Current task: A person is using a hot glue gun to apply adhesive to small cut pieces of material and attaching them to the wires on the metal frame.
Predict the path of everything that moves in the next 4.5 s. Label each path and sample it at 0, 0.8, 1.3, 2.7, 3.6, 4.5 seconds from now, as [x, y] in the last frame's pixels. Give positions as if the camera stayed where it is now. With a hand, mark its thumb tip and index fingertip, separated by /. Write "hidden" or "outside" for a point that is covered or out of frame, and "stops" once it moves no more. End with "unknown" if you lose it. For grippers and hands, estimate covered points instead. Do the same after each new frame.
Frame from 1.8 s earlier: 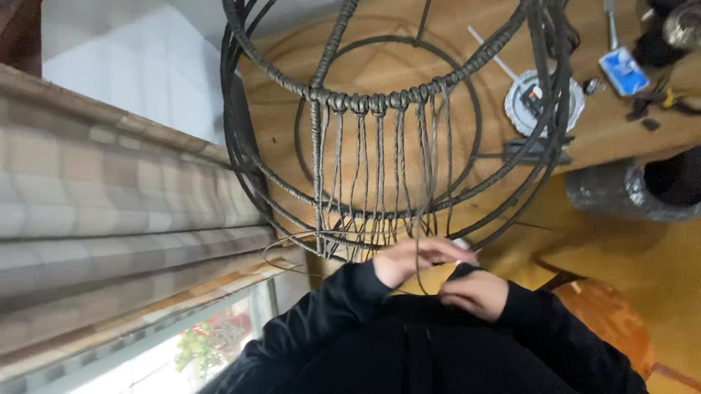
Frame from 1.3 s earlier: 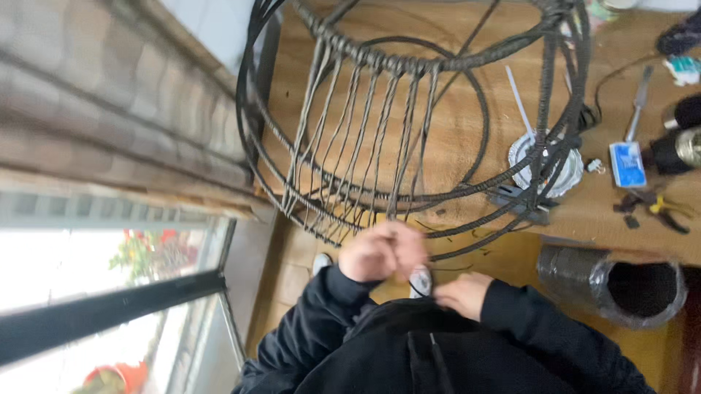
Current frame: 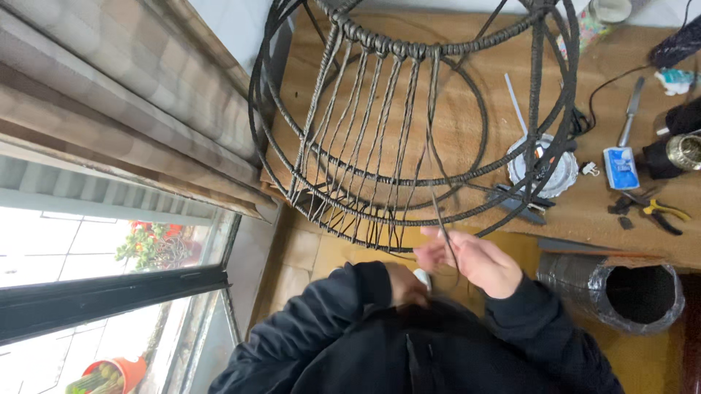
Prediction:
long dark gray cord: [444, 230] [438, 239] [432, 208] [421, 165] [450, 224] [401, 216]
left hand: [432, 294]/[427, 299] [437, 254]/[443, 272] [433, 202]/[459, 175] [430, 201]/[429, 200] [428, 263]/[429, 265] [424, 241]/[433, 249]
right hand: [439, 249]/[426, 258] [453, 251]/[432, 234] [492, 182]/[477, 162] [501, 255]/[478, 257] [452, 244]/[443, 258] [440, 290]/[438, 292]

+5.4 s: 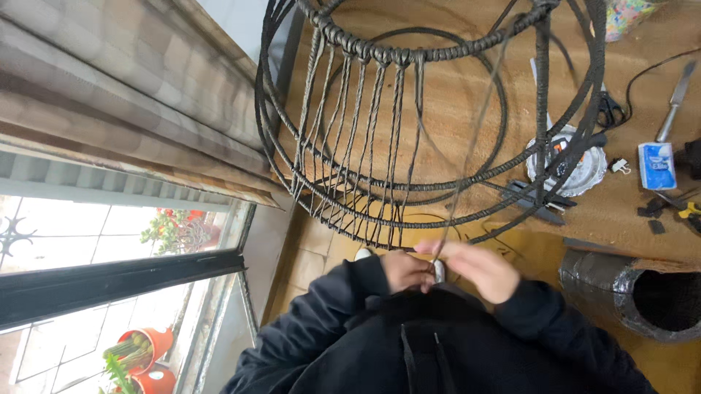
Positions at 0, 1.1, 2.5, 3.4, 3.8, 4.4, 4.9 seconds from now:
long dark gray cord: [445, 235] [443, 239] [457, 165] [432, 142] [436, 127] [434, 109] [441, 106]
left hand: [433, 277]/[429, 284] [425, 275]/[428, 269] [405, 115]/[409, 100] [438, 64]/[418, 60] [436, 61]/[419, 60] [432, 73]/[418, 59] [429, 66]/[412, 64]
right hand: [445, 259]/[434, 259] [444, 261]/[441, 280] [457, 183]/[459, 147] [441, 178]/[458, 129] [438, 188]/[436, 143] [422, 123]/[419, 119] [442, 129]/[480, 90]

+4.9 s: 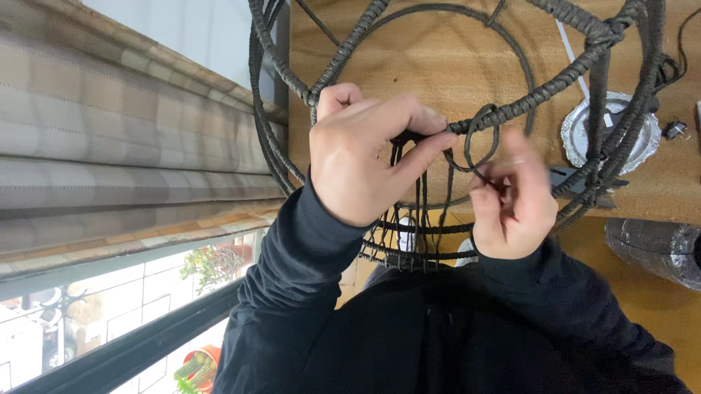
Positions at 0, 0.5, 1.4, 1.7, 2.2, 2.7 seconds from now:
long dark gray cord: [471, 166] [449, 163] [448, 164] [442, 170] [442, 165] [452, 164]
left hand: [452, 130]/[432, 135] [455, 129]/[460, 106] [452, 127]/[452, 120] [452, 130]/[458, 98] [431, 135]/[450, 118] [436, 130]/[452, 113]
right hand: [473, 181]/[516, 130] [459, 186]/[454, 147] [453, 162]/[438, 175] [446, 158]/[454, 199] [458, 157]/[471, 192] [458, 194]/[467, 219]

